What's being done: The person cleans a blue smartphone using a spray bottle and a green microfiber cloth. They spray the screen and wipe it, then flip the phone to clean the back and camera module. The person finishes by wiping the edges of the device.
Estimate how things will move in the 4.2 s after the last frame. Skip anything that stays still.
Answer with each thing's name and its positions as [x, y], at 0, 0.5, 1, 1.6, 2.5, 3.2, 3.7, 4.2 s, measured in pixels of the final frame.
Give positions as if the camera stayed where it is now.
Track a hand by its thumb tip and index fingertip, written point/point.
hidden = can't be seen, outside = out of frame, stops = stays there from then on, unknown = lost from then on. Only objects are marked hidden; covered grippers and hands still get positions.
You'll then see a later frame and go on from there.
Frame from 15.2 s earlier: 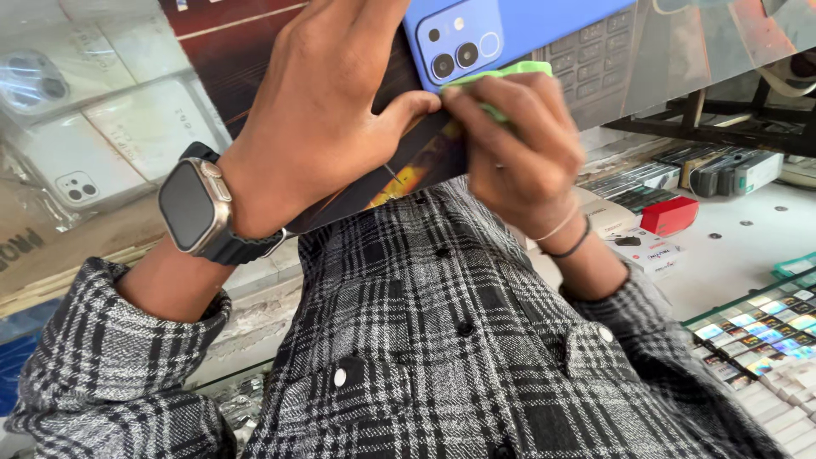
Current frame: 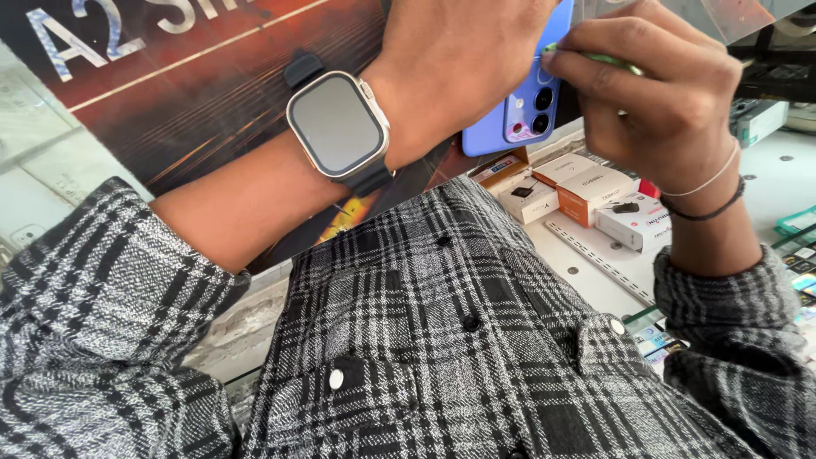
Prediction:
blue smartphone: [525, 57] [528, 43] [531, 24] [385, 22] [346, 42] [359, 34] [358, 21] [362, 16]
green microfiber cloth: [599, 61] [620, 66] [641, 59] [436, 139] [361, 73] [431, 81] [458, 30] hidden
right hand: [604, 71]/[562, 64] [603, 64]/[553, 56] [625, 47]/[616, 20] [407, 99]/[393, 80] [358, 50]/[283, 21] [424, 15]/[412, 1] [478, 23]/outside unknown

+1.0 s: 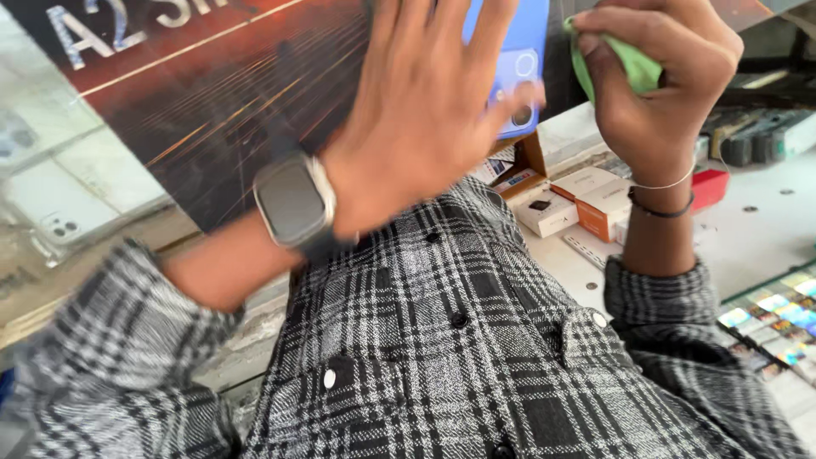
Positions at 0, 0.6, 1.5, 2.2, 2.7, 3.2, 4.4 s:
blue smartphone: [510, 38] [366, 44] [330, 64] [342, 55] [341, 44] [342, 40] [360, 55]
green microfiber cloth: [617, 66] [416, 146] [343, 89] [409, 94] [434, 47] hidden [93, 31]
left hand: [530, 97]/outside [400, 169]/[258, 68] [342, 181]/[193, 143] [348, 173]/[201, 133] [349, 172]/[207, 120] [341, 154]/[163, 106] outside/[113, 22]
right hand: [603, 55]/[589, 31] [390, 111]/[373, 94] [343, 69]/[271, 47] [401, 36]/[386, 25] [454, 40]/[420, 16] unknown

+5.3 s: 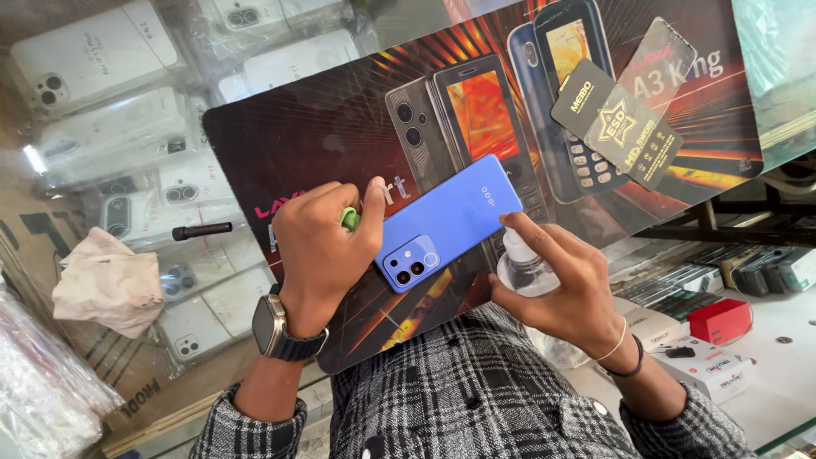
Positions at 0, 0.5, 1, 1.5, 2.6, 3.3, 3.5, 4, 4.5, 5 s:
blue smartphone: [447, 223] [447, 223] [447, 223] [447, 223] [447, 223] [452, 212] [452, 209] [450, 217] [448, 216] [458, 209]
green microfiber cloth: [349, 218] [295, 192] [313, 177] [340, 174] [581, 265] [511, 234] [508, 227] [498, 244] [493, 187] [477, 230]
clear spray bottle: [524, 263] [517, 259] [512, 259] [619, 148] [440, 107] hidden hidden hidden hidden hidden
left hand: [376, 182]/[347, 225] [296, 187]/[302, 169] [341, 159]/[301, 134] [322, 156]/[319, 135] [446, 252]/[430, 193] [437, 271]/[418, 188] stops
right hand: [499, 278]/[505, 209] [494, 281]/[489, 205] [494, 287]/[487, 214] [582, 136]/[742, 33] [528, 236]/[529, 229] [493, 228]/[479, 218] [491, 224]/[477, 215] [494, 234]/[480, 228] [484, 209]/[467, 192] [477, 245]/[449, 219]

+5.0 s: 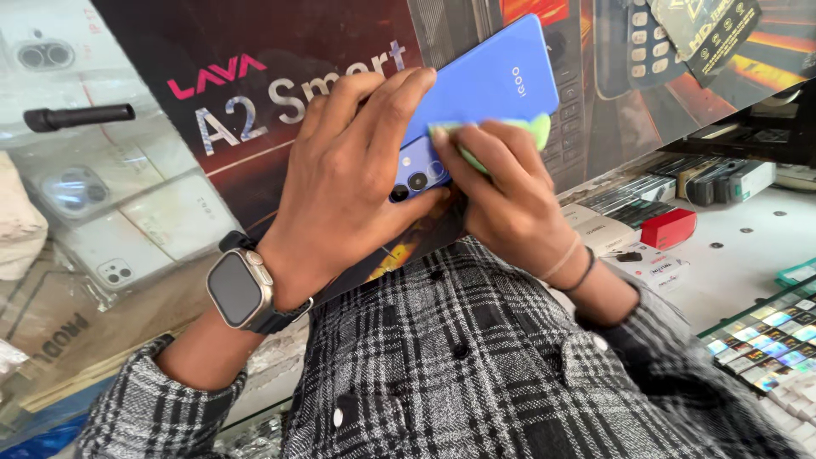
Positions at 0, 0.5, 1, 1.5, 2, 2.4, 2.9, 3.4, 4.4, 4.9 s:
blue smartphone: [469, 111] [474, 118] [472, 117] [458, 122] [463, 129] [460, 126] [460, 127] [464, 119] [457, 119] [462, 113]
green microfiber cloth: [491, 143] [487, 116] [487, 137] [452, 136] [424, 143] [432, 145] [416, 157] [416, 148] [473, 100] [535, 122]
left hand: [432, 200]/[425, 74] [446, 198]/[430, 62] [444, 197]/[418, 65] [435, 202]/[408, 65] [410, 231]/[402, 76] [398, 227]/[370, 67] [402, 225]/[365, 97] [404, 209]/[369, 116] [402, 208]/[364, 119] [405, 203]/[365, 104]
right hand: [487, 163]/[457, 125] [485, 132]/[461, 98] [482, 164]/[444, 141] [461, 156]/[421, 140] [443, 178]/[400, 168] [440, 168]/[396, 159] [413, 194]/[370, 182] [432, 176]/[389, 172] [482, 119]/[442, 108] [524, 136]/[502, 117]

